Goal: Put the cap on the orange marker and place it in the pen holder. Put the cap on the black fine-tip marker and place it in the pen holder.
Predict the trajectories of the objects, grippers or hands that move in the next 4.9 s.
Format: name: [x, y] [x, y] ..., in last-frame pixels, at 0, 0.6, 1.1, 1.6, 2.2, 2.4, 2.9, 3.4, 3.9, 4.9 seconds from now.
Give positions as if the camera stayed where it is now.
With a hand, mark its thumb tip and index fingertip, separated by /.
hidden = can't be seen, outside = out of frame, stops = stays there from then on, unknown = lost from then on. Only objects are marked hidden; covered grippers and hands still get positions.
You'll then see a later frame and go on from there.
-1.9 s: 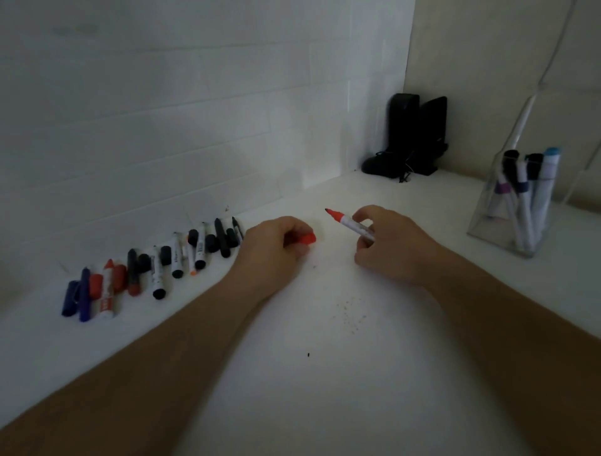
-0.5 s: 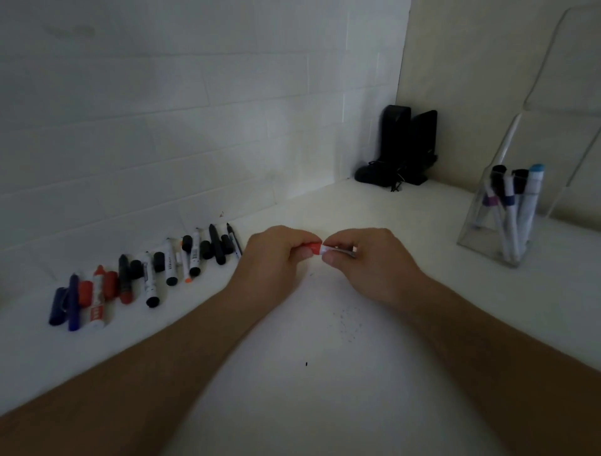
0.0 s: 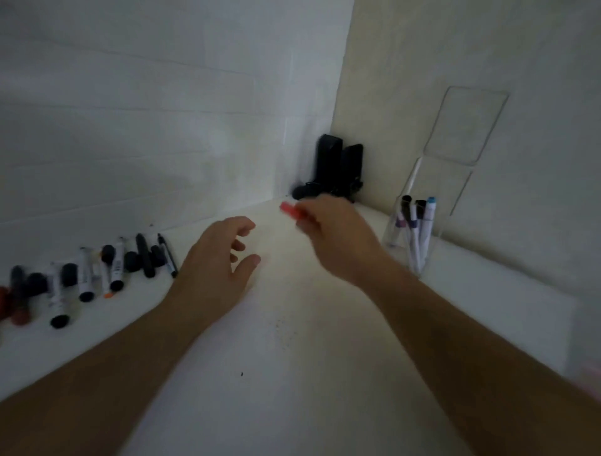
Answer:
orange marker with white barrel: [306, 217] [425, 166] [407, 213] [411, 219] stops
orange marker cap: [290, 210] [442, 137] [410, 200] stops
black fine-tip marker: [167, 255] [167, 255] [167, 255] [177, 255] [188, 256] [249, 262] [286, 244] [263, 238] [257, 253] [265, 257]
slim black marker cap: [158, 256] [158, 256] [158, 256] [160, 255] [164, 254] [167, 255] [212, 247] [201, 232] [213, 239] [244, 260]
left hand: [256, 255]/[255, 228] [262, 281]/[275, 264] [260, 284]/[274, 277] [148, 245]/[189, 223] [161, 248]/[148, 253] [176, 251]/[166, 236] [207, 248]/[220, 245] [193, 229]/[202, 233] [203, 234]/[211, 239] [246, 264]/[249, 257]
right hand: [298, 217]/[294, 213] [431, 149]/[441, 131] [404, 203]/[402, 180] [274, 257]/[263, 212] [203, 260]/[212, 260] [247, 273]/[262, 265] [296, 257]/[294, 245] [268, 240]/[266, 240] [251, 250]/[252, 251] [254, 255]/[250, 249]

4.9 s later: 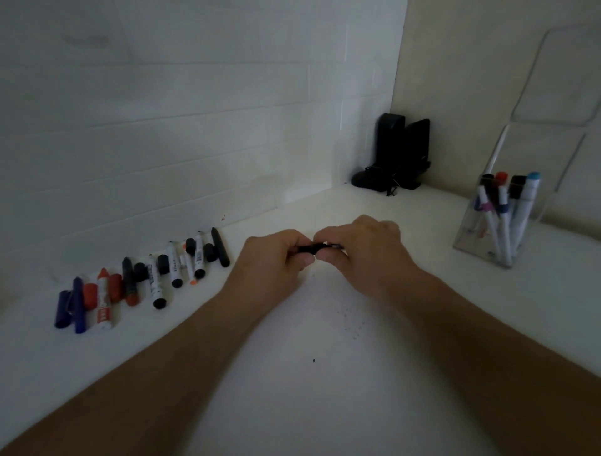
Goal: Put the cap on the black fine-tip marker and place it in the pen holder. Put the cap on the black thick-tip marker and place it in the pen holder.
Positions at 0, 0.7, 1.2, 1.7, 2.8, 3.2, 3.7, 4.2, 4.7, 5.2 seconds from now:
black fine-tip marker: [329, 246] [518, 164] [495, 196] hidden hidden hidden hidden hidden hidden hidden
slim black marker cap: [308, 249] [525, 127] [493, 174] hidden hidden hidden hidden hidden hidden hidden
black thick-tip marker: [220, 247] [220, 247] [220, 247] [208, 250] [331, 241] [323, 255] [322, 254] [320, 254] [322, 247] [530, 139]
black marker cap: [210, 252] [210, 252] [210, 252] [210, 252] [274, 249] [278, 250] [286, 257] [290, 252] [307, 244] [538, 94]
left hand: [310, 253]/[312, 246] [344, 283]/[350, 249] [328, 281]/[337, 270] [171, 227]/[186, 217] [272, 256]/[286, 243] [280, 258]/[290, 242] [293, 261]/[302, 252] [294, 255]/[302, 244] [310, 246]/[297, 232] [347, 294]/[361, 268]
right hand: [318, 244]/[313, 238] [524, 140]/[528, 113] [516, 176]/[496, 181] [215, 275]/[216, 246] [335, 240]/[325, 242] [315, 253]/[314, 253] [313, 257]/[313, 252] [313, 252]/[308, 252] [320, 244]/[306, 236] [537, 117]/[551, 74]

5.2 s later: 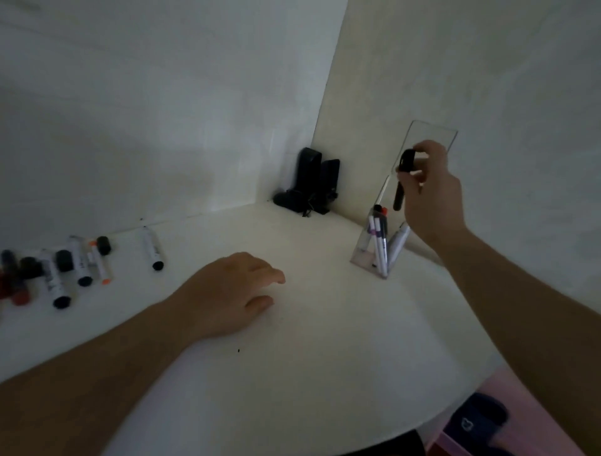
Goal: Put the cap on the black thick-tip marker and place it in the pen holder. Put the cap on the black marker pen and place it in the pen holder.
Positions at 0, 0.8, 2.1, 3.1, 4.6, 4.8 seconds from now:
black thick-tip marker: [401, 188] [348, 221] [266, 214] stops
black marker cap: [407, 161] [349, 206] [264, 195] stops
black marker pen with white barrel: [152, 249] [152, 249] [193, 257] [219, 246] [225, 265] [234, 259]
black marker cap: [103, 245] [103, 245] [116, 238] [161, 232] [198, 264] [211, 258]
clear plastic pen holder with lid: [378, 243] [340, 241] [261, 219] stops
left hand: [272, 293]/[284, 272] [252, 280]/[263, 271] [119, 244]/[129, 236] [162, 226]/[168, 230] [197, 269]/[204, 258] [211, 264]/[212, 251]
right hand: [406, 175]/[414, 150] [346, 222]/[345, 187] [198, 264]/[201, 270] [215, 244]/[217, 265] [212, 260]/[204, 266] [219, 256]/[211, 254]

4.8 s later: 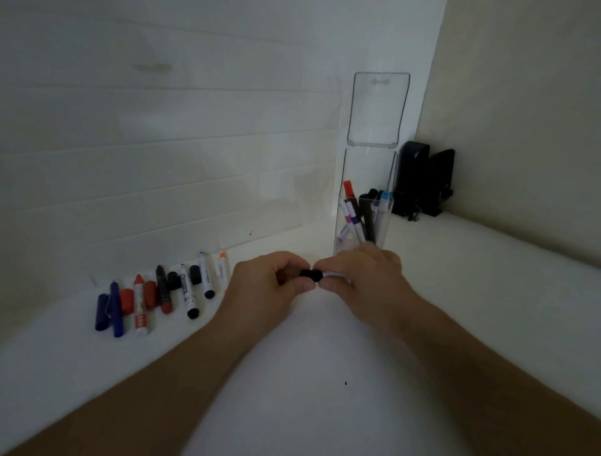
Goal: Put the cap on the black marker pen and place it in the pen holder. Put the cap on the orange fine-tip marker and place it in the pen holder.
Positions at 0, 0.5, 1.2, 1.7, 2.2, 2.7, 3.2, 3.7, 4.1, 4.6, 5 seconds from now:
black marker pen with white barrel: [334, 275] [355, 167] [347, 200] [343, 219] [343, 219] [343, 219] [343, 219] [343, 219] [343, 219] [343, 219] hidden
black marker cap: [312, 275] [363, 134] [352, 172] [346, 194] stops
orange fine-tip marker: [224, 266] [224, 266] [224, 266] [219, 265] [232, 261] [291, 273] [337, 275] [331, 286] [329, 290] [334, 284] [369, 152]
slim white marker cap: hidden hidden hidden hidden hidden [245, 255] [278, 271] [289, 282] [300, 289] [311, 282] [390, 124]
left hand: [312, 282]/[312, 269] [301, 276]/[307, 267] [299, 294]/[298, 301] [202, 258]/[213, 254] [218, 267]/[226, 272] [241, 253]/[248, 252] [278, 276]/[280, 271] [292, 287]/[298, 284] [305, 291]/[307, 285] [317, 285]/[312, 277] [293, 250]/[298, 246]
right hand: [319, 274]/[311, 270] [358, 147]/[358, 133] [325, 203]/[313, 195] [228, 276]/[225, 278] [230, 282]/[232, 270] [295, 277]/[302, 273] [333, 272]/[323, 268] [318, 284]/[311, 280] [313, 287]/[314, 282] [319, 280]/[311, 276] [382, 136]/[378, 137]

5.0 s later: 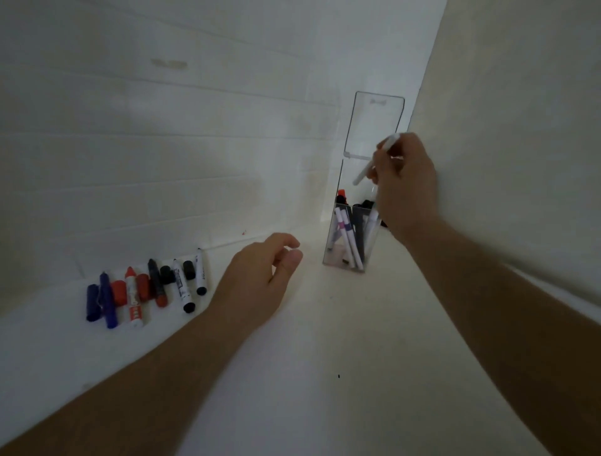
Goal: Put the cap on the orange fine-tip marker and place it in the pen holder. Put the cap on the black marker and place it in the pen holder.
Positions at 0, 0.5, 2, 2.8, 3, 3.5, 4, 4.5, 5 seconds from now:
orange fine-tip marker: [370, 165] [347, 186] hidden hidden hidden hidden hidden hidden hidden
slim white marker cap: [391, 142] [348, 174] hidden hidden hidden hidden hidden hidden hidden
black marker with white printed barrel: [200, 273] [200, 273] [200, 273] [320, 261] [319, 259] [318, 251] [315, 255] [317, 257] [308, 265]
black marker cap: [189, 270] [189, 270] [189, 270] [235, 251] [261, 256] [266, 261] [256, 251] [268, 254] [278, 264]
left hand: [295, 250]/[299, 247] [307, 273]/[312, 258] [164, 219]/[173, 211] [232, 254]/[245, 239] [257, 264]/[269, 252] [266, 268]/[275, 255] [258, 249]/[258, 251] [267, 261]/[272, 245] [276, 267]/[286, 257]
right hand: [382, 152]/[379, 153] [348, 188]/[347, 171] [205, 277]/[197, 269] [310, 277]/[330, 273] [314, 277]/[331, 270] [319, 259]/[339, 268] [317, 253]/[324, 262] [313, 263]/[311, 256] [305, 271]/[305, 258]

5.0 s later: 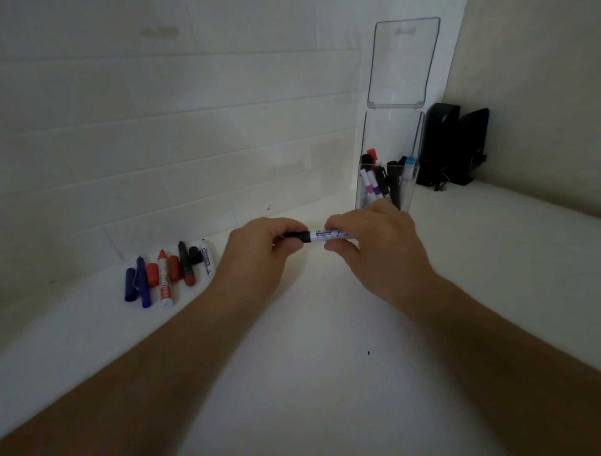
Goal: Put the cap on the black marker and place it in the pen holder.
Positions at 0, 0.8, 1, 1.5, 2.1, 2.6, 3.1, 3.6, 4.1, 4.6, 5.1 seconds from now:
black marker with white printed barrel: [330, 235] [339, 247] [331, 241] [392, 107] [381, 167] hidden hidden hidden hidden hidden hidden
black marker cap: [298, 236] [316, 242] [313, 233] [411, 58] [378, 147] [389, 152] [400, 157] stops
black marker with white printed barrel: [208, 260] [208, 260] [208, 260] [208, 260] [208, 260] [208, 260] [200, 270] [311, 246] [322, 255] [316, 236] [309, 250]
black marker cap: [195, 255] [195, 255] [195, 255] [195, 255] [195, 255] [195, 255] [195, 255] [231, 252] [265, 250] [273, 249] [269, 247]
left hand: [296, 240]/[306, 229] [321, 249]/[319, 237] [317, 239]/[303, 222] [322, 244]/[321, 218] [320, 251]/[330, 236] [304, 261]/[324, 257] [159, 205]/[185, 195] [212, 252]/[225, 247] [257, 254]/[282, 239] [270, 252]/[279, 244] [267, 256]/[275, 243]
right hand: [328, 242]/[327, 228] [329, 245]/[317, 230] [326, 243]/[317, 230] [407, 80]/[418, 36] [372, 145]/[378, 148] [372, 135]/[374, 146] [197, 280]/[186, 269] [299, 261]/[318, 266] [322, 263]/[337, 255] [322, 239]/[326, 244] [318, 252]/[312, 249]

